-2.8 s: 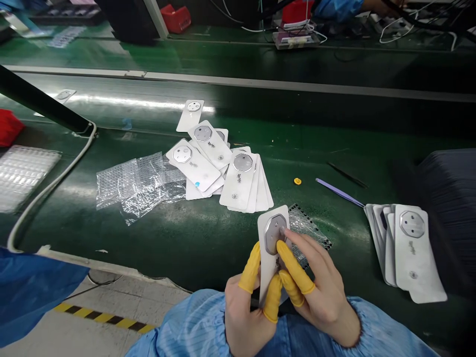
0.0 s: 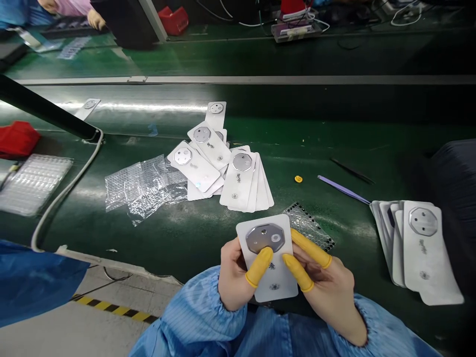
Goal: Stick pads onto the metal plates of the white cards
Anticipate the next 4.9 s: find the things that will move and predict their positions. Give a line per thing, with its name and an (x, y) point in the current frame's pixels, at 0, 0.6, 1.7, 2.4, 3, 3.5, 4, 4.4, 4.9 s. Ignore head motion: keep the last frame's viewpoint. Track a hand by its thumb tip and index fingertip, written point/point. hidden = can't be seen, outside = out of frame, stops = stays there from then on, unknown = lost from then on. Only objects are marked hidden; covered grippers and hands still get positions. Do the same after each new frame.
white card with metal plate: (269, 261) (264, 263) (257, 255) (259, 247) (271, 264) (267, 261) (268, 272) (276, 273) (277, 278)
clear sheet of black pads: (309, 229) (309, 229) (309, 229) (314, 263) (296, 250) (296, 247) (287, 231) stops
left hand: (271, 252)/(274, 241) (266, 248)/(267, 243) (256, 236)/(250, 221) (276, 245)/(280, 231) (279, 244)/(285, 241) (274, 239)/(278, 233) (274, 264)/(268, 233) (282, 272)/(282, 243) (285, 278)/(286, 258)
right hand: (287, 259)/(291, 243) (279, 260)/(276, 240) (297, 240)/(294, 217) (319, 249)/(306, 228) (292, 246)/(282, 234) (289, 230)/(284, 228) (289, 260)/(280, 256) (291, 271)/(281, 264) (295, 279)/(279, 265)

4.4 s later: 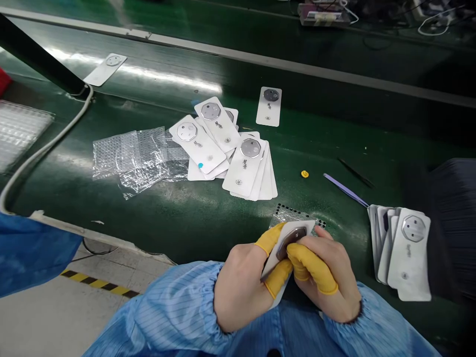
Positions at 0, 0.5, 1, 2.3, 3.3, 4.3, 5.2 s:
white card with metal plate: (283, 261) (283, 267) (287, 259) (286, 270) (286, 264) (415, 256) (416, 258)
white card with metal plate: (269, 106) (269, 106) (269, 106) (269, 106) (269, 106) (337, 106) (279, 208)
clear sheet of black pads: (297, 224) (297, 224) (297, 224) (297, 224) (297, 224) (297, 224) (359, 259)
left hand: (288, 261)/(292, 233) (290, 266)/(292, 248) (291, 270)/(304, 233) (290, 241)/(294, 254) (295, 244)/(295, 256) (342, 112)/(331, 101) (284, 210)/(280, 212)
right hand: (298, 261)/(291, 253) (300, 269)/(289, 253) (305, 273)/(290, 254) (305, 248)/(325, 222) (307, 252)/(324, 224) (418, 249)/(420, 230) (350, 234)/(341, 212)

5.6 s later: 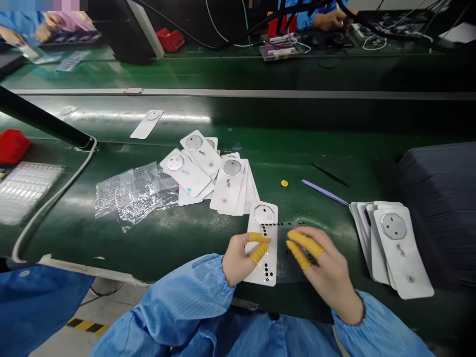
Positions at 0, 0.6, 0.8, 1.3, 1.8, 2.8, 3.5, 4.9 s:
white card with metal plate: (263, 244) (264, 245) (265, 246) (262, 245) (251, 252) (256, 246) (254, 247) (256, 253)
clear sheet of black pads: (286, 254) (286, 254) (287, 255) (287, 256) (291, 238) stops
left hand: (271, 247)/(271, 241) (269, 252)/(275, 242) (269, 252)/(274, 241) (264, 252)/(269, 241) (265, 275)/(254, 237) (271, 274)/(263, 235) (273, 272)/(257, 232) (265, 248)/(267, 239)
right hand: (296, 245)/(290, 232) (281, 253)/(268, 247) (282, 255)/(270, 238) (276, 238)/(271, 233) (278, 259)/(269, 245) (281, 271)/(273, 246) (274, 270)/(267, 242) (274, 253)/(279, 229)

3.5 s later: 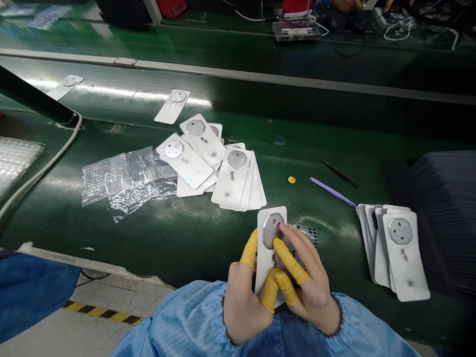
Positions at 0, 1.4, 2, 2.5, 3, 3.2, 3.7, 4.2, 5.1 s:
white card with metal plate: (271, 255) (270, 262) (266, 261) (229, 246) (259, 273) (261, 274) (236, 257) (267, 278) (273, 281)
clear sheet of black pads: (301, 241) (301, 241) (301, 241) (297, 257) (293, 257) (293, 260) (284, 255) (289, 249) (289, 249)
left hand: (281, 276)/(265, 232) (277, 252)/(277, 241) (271, 244)/(267, 237) (235, 225)/(230, 215) (276, 250)/(277, 246) (271, 253)/(276, 250) (243, 246)/(243, 221) (273, 276)/(270, 249) (279, 284)/(278, 263)
right hand: (282, 274)/(278, 245) (283, 255)/(291, 231) (284, 251)/(291, 225) (309, 246)/(306, 236) (294, 243)/(290, 232) (282, 253)/(272, 248) (290, 231)/(284, 226) (282, 267)/(272, 253) (286, 280)/(272, 256)

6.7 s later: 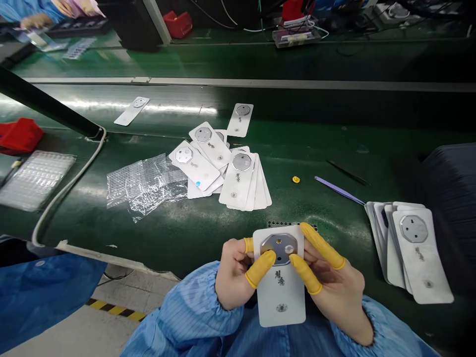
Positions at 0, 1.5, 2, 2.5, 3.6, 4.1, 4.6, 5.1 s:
white card with metal plate: (280, 276) (280, 260) (257, 264) (230, 252) (235, 254) (232, 252) (231, 250) (250, 285)
blue tweezers: (340, 190) (340, 190) (340, 190) hidden (267, 232) (310, 199) (333, 195) (333, 195)
left hand: (276, 256)/(275, 273) (276, 237)/(278, 239) (264, 236)/(261, 243) (229, 245)/(233, 238) (229, 257)/(237, 248) (238, 252)/(226, 257) (234, 249)/(229, 225) (247, 254)/(244, 234)
right hand: (292, 261)/(306, 235) (290, 251)/(306, 229) (307, 230)/(307, 207) unknown

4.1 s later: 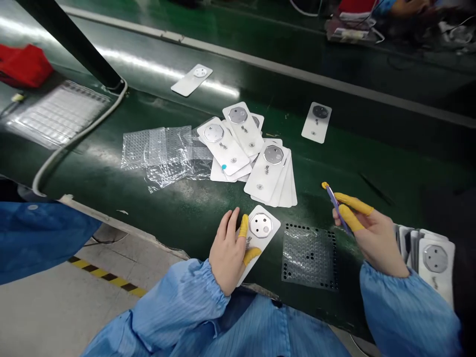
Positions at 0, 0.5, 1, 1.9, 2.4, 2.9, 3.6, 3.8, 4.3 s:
white card with metal plate: (253, 244) (261, 243) (300, 288) (468, 297) hidden hidden (475, 297) stops
white card with metal plate: (317, 122) (317, 122) (317, 122) (317, 122) (358, 118) (326, 146) (296, 233) (295, 237) (293, 233)
clear sheet of black pads: (309, 257) (309, 257) (309, 257) (309, 257) (309, 257) (331, 249) (313, 254) (310, 259) (309, 257)
blue tweezers: (338, 208) (359, 209) stops
left hand: (256, 246)/(243, 247) (254, 241)/(256, 217) (287, 252)/(280, 231) (342, 169)/(343, 158) (372, 119)/(361, 114) (331, 158)/(333, 156) (301, 242)/(297, 236) (301, 245)/(301, 240) (294, 242)/(298, 236)
right hand: (341, 211)/(333, 199) (284, 235)/(278, 229) (323, 244)/(311, 232) (458, 269)/(462, 246) unknown

